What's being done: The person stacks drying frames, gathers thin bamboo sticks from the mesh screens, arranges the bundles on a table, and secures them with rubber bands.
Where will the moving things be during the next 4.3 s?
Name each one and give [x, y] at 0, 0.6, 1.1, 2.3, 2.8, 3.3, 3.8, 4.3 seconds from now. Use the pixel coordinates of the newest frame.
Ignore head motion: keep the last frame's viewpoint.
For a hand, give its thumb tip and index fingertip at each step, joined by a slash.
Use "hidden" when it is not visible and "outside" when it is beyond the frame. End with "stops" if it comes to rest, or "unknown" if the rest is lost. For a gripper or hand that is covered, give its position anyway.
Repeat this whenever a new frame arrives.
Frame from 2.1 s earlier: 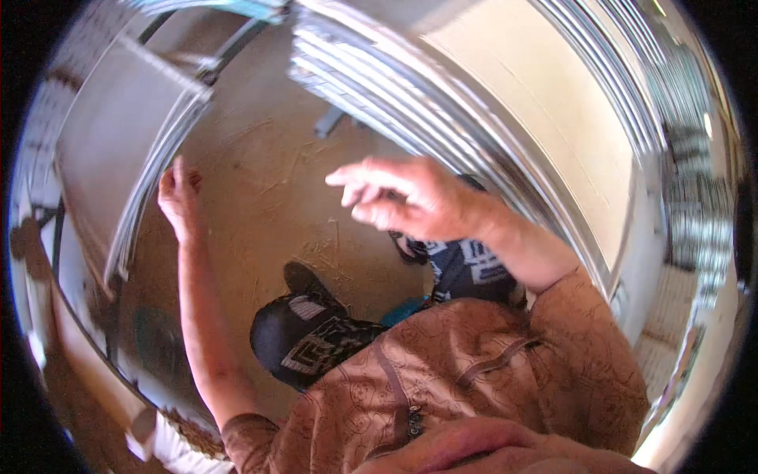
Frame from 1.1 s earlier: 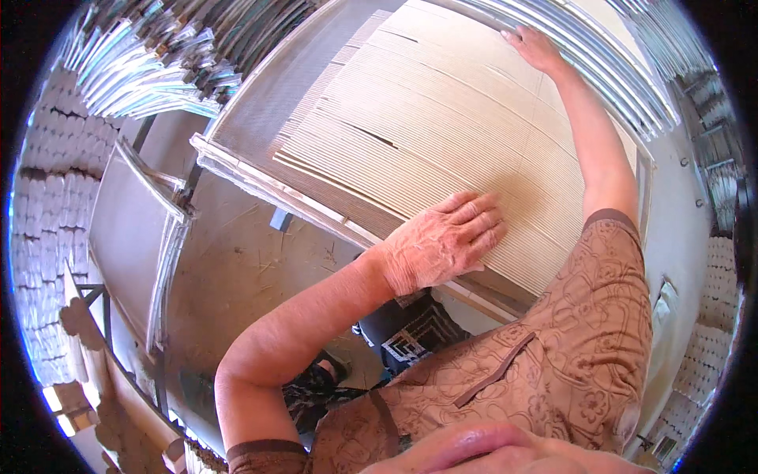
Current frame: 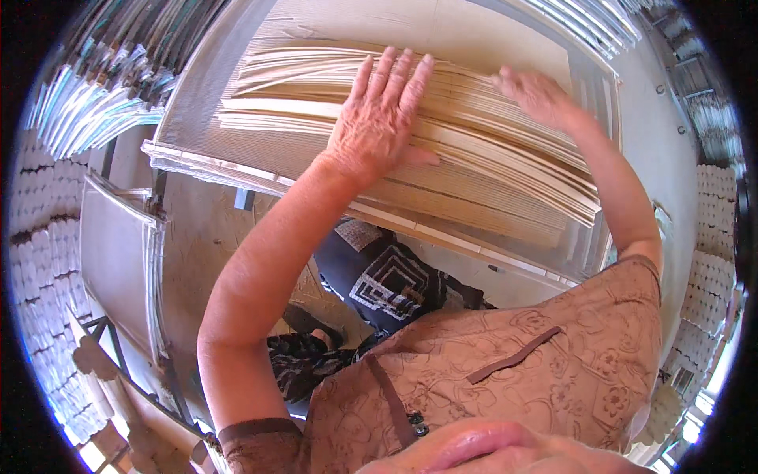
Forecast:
bundle of thin bamboo sticks: [426, 116] [425, 105] [421, 83] [369, 93] [384, 102] [341, 144] [168, 408] outside
left hand: [433, 156]/[429, 58] [411, 142]/[416, 51] [423, 105]/[391, 63] [458, 161]/[453, 111] [359, 159]/[353, 144] [360, 152]/[348, 141] [176, 437]/[168, 404] outside
right hand: [494, 83]/[505, 81] [488, 154]/[478, 71] [459, 113]/[480, 77] [357, 66]/[352, 25] [389, 65]/[402, 52] [358, 147]/[353, 113] [176, 427]/[157, 392] outside

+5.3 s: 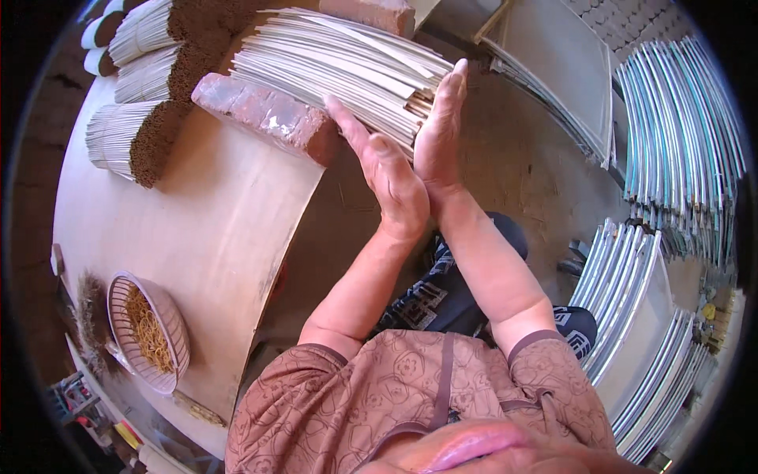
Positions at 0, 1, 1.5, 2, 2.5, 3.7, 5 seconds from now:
mesh drying frame: [640, 338] [640, 338] [607, 390] [605, 398] [609, 405] [593, 73] [563, 59]
left hand: [368, 138]/[333, 98] [586, 307]/[595, 286] [587, 384]/[571, 382] [587, 399]/[581, 404] [586, 403]/[576, 410] [536, 49]/[529, 62] [548, 85]/[549, 65]
right hand: [477, 86]/[476, 64] [642, 351]/[643, 340] [518, 471]/outside outside outside [634, 258]/[634, 248] [617, 289]/[621, 277]

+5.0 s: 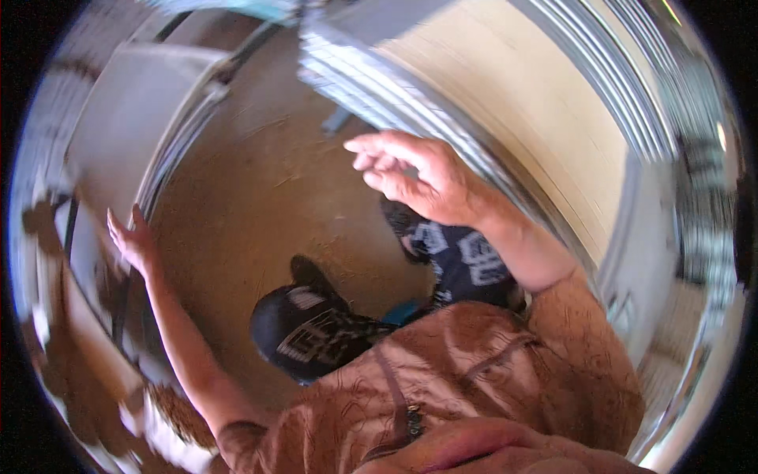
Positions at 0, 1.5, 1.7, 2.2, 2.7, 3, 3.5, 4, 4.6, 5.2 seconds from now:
bundle of thin bamboo sticks: [527, 118] [548, 112] [563, 115] [551, 127] [566, 126] [572, 121] [558, 105] [559, 95] [537, 100] [543, 119]
left hand: [139, 200]/[119, 198] [544, 130]/[543, 152] [552, 122]/[549, 140] [554, 137]/[547, 159] [566, 157]/[547, 162] [521, 133]/[566, 92] [527, 118]/[548, 80] [535, 106]/[519, 72] [554, 176]/[555, 137] [546, 142]/[515, 137]
right hand: [381, 171]/[367, 142] [539, 73]/[541, 74] [538, 87]/[531, 85] [588, 102]/[594, 105] [567, 181]/[587, 132] [562, 178]/[583, 127] [560, 149]/[577, 122] [558, 126]/[571, 115] [525, 77]/[531, 66] [548, 84]/[536, 94]

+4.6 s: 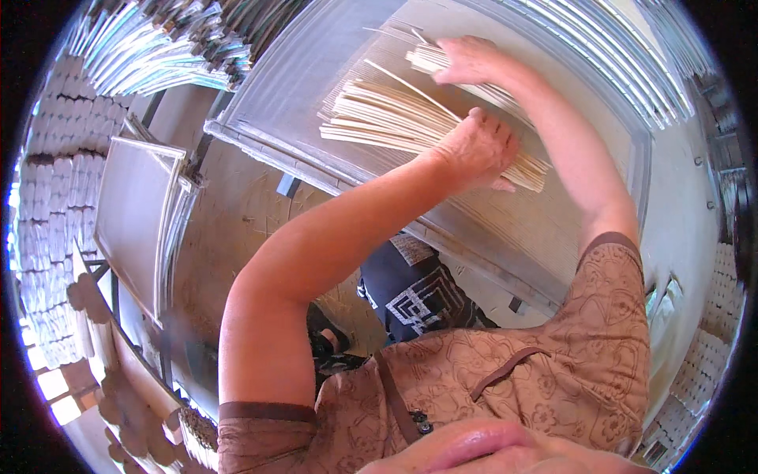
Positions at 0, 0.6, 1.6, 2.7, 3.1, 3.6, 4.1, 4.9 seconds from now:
bundle of thin bamboo sticks: [438, 113] [447, 135] [217, 289] [202, 432] [200, 436] [200, 440] [199, 442] [203, 451]
left hand: [502, 192]/[497, 139] [437, 180]/[423, 169] [198, 345]/[214, 290] outside/[210, 465] outside/[217, 471] outside/[210, 471] outside/[216, 471] [223, 469]/[214, 464]
right hand: [441, 75]/[451, 55] [455, 80]/[462, 90] [208, 284]/[207, 244] [184, 462]/[179, 448] [172, 434]/[162, 415] [174, 423]/[169, 393] [184, 443]/[168, 414] [185, 420]/[173, 394]

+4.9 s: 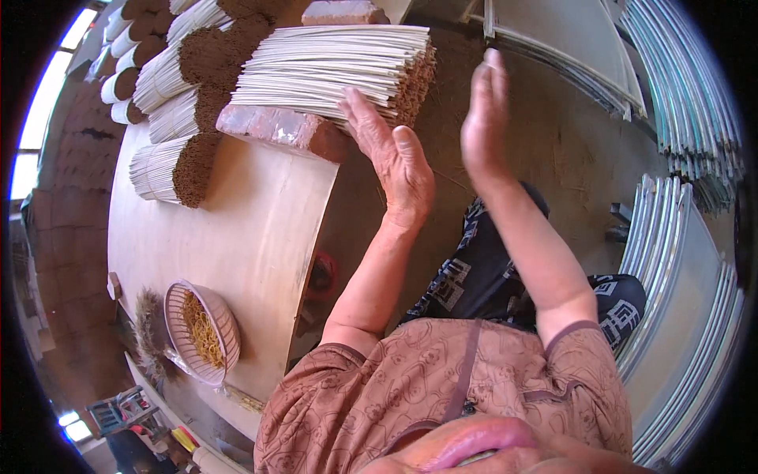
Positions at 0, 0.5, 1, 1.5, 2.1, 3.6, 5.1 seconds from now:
mesh drying frame: [681, 314] [681, 314] [643, 348] [676, 335] hidden [568, 39] [594, 34]
left hand: [405, 131]/[349, 93] [516, 173]/[495, 110] [639, 361]/[625, 360] [641, 366]/[628, 357] [679, 301]/[678, 305] outside/[490, 8] [627, 163]/[626, 162]
right hand: [485, 72]/[491, 54] [678, 313]/[678, 298] [573, 467]/outside [619, 418]/[613, 421] [652, 466]/[651, 457] [654, 206]/[649, 200] [652, 244]/[659, 239]

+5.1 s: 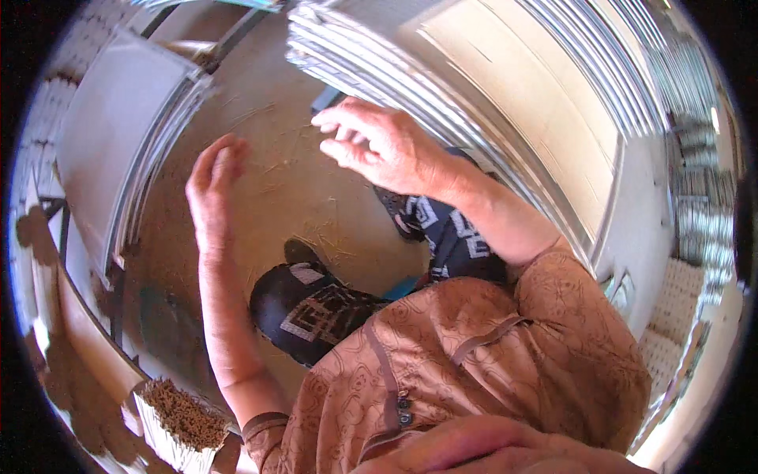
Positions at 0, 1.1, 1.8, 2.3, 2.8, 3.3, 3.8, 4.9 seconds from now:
bundle of thin bamboo sticks: [533, 101] [533, 101] [515, 75] [557, 101] [545, 113] [554, 112] [544, 96] [543, 76]
left hand: [227, 158]/[231, 146] [519, 140]/[507, 150] [521, 125]/[520, 139] [535, 120]/[529, 126] [540, 120]/[534, 128] [545, 126]/[539, 132] [518, 66]/[507, 21] [504, 80]/[500, 51]
right hand: [335, 147]/[332, 125] [548, 43]/[560, 39] [525, 39]/[531, 41] [533, 60]/[524, 57] [561, 115]/[560, 113] [544, 174]/[564, 118] [545, 161]/[557, 111] [543, 111]/[555, 101]

